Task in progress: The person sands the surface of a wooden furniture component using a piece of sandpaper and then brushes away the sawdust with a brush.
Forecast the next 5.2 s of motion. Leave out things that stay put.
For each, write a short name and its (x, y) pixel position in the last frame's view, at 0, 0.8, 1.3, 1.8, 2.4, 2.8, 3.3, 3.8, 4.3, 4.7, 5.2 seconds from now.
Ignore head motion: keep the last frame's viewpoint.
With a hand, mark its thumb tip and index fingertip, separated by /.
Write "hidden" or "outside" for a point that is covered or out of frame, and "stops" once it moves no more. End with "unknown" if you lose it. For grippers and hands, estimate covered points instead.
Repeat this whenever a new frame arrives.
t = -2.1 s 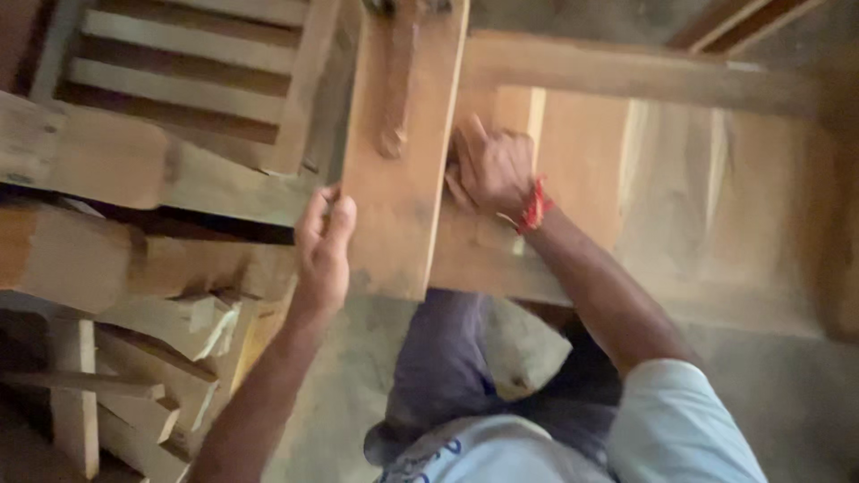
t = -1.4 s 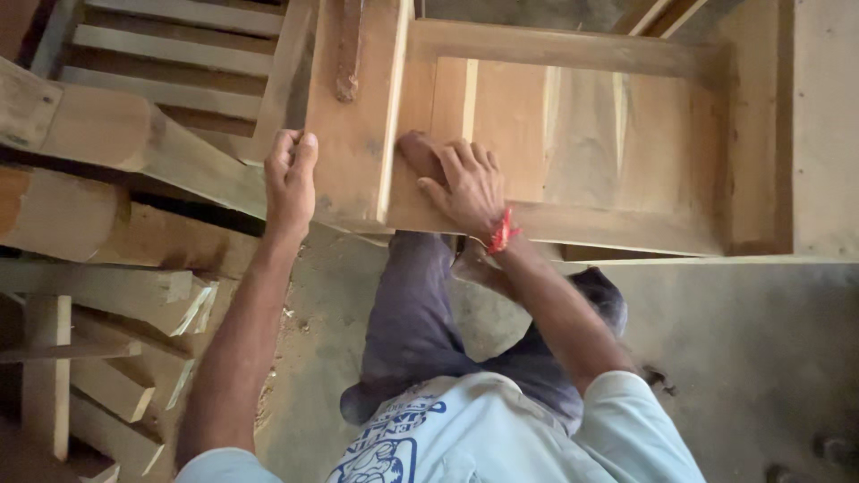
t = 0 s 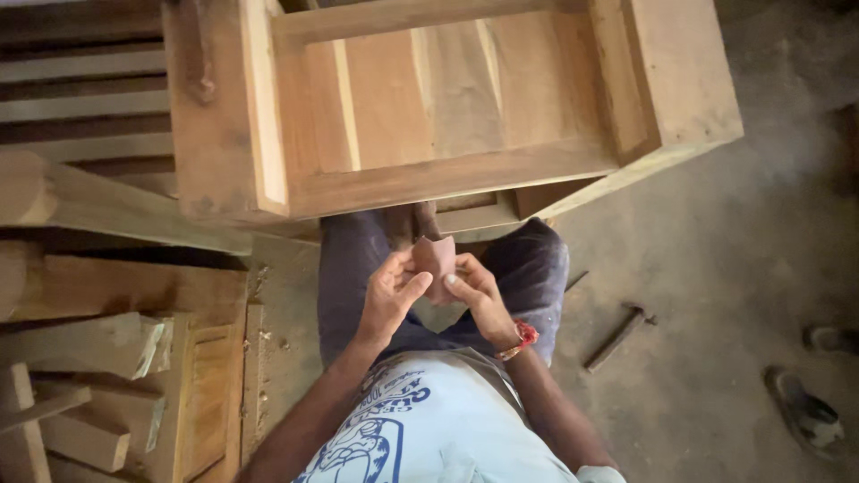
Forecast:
reddish-brown sandpaper piece: (435, 266) (425, 269) (419, 267) (422, 265) (441, 256) (411, 263) (416, 272) (419, 286) (428, 293) (452, 310) (529, 345)
left hand: (426, 277)/(423, 252) (420, 278)/(425, 263) (415, 280)/(421, 273) (421, 277)/(425, 253) (430, 285)/(425, 261) (420, 277)/(411, 262) (415, 280)/(413, 260) (416, 278)/(408, 253) (423, 280)/(418, 270) (445, 300)/(446, 292) (520, 331)/(523, 323)
right hand: (450, 275)/(442, 268) (423, 297)/(436, 255) (420, 297)/(430, 257) (432, 285)/(430, 265) (433, 288)/(451, 281) (419, 307)/(423, 287) (431, 291)/(430, 276) (429, 295)/(424, 284) (435, 291)/(439, 290) (463, 310)/(467, 307) (545, 361)/(549, 353)

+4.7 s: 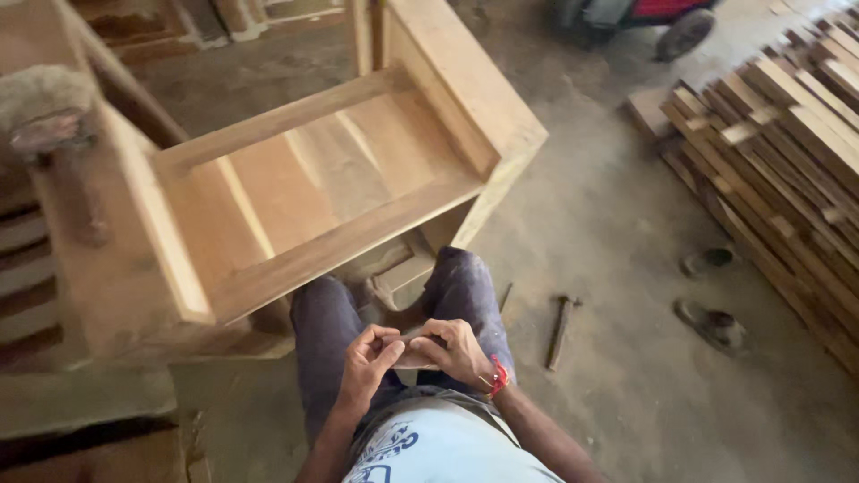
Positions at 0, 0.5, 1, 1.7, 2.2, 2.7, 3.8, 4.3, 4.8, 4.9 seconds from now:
reddish-brown sandpaper piece: (408, 352) (484, 352) (536, 392) (533, 377) (563, 404) (574, 426) (582, 418) stops
left hand: (399, 346)/(398, 339) (473, 345)/(473, 337) (521, 380)/(525, 375) (529, 367)/(535, 364) (547, 397)/(559, 389) (554, 415)/(567, 409) (564, 401)/(573, 396) (565, 416)/(580, 410) (561, 397)/(564, 398) (561, 399)/(566, 399)
right hand: (417, 345)/(419, 341) (500, 357)/(501, 350) (557, 398)/(560, 395) (556, 384)/(552, 382) (581, 422)/(585, 412) (586, 447)/(594, 443) (589, 440)/(604, 427) (600, 444)/(596, 443) (596, 441)/(608, 440) (596, 441)/(603, 436)

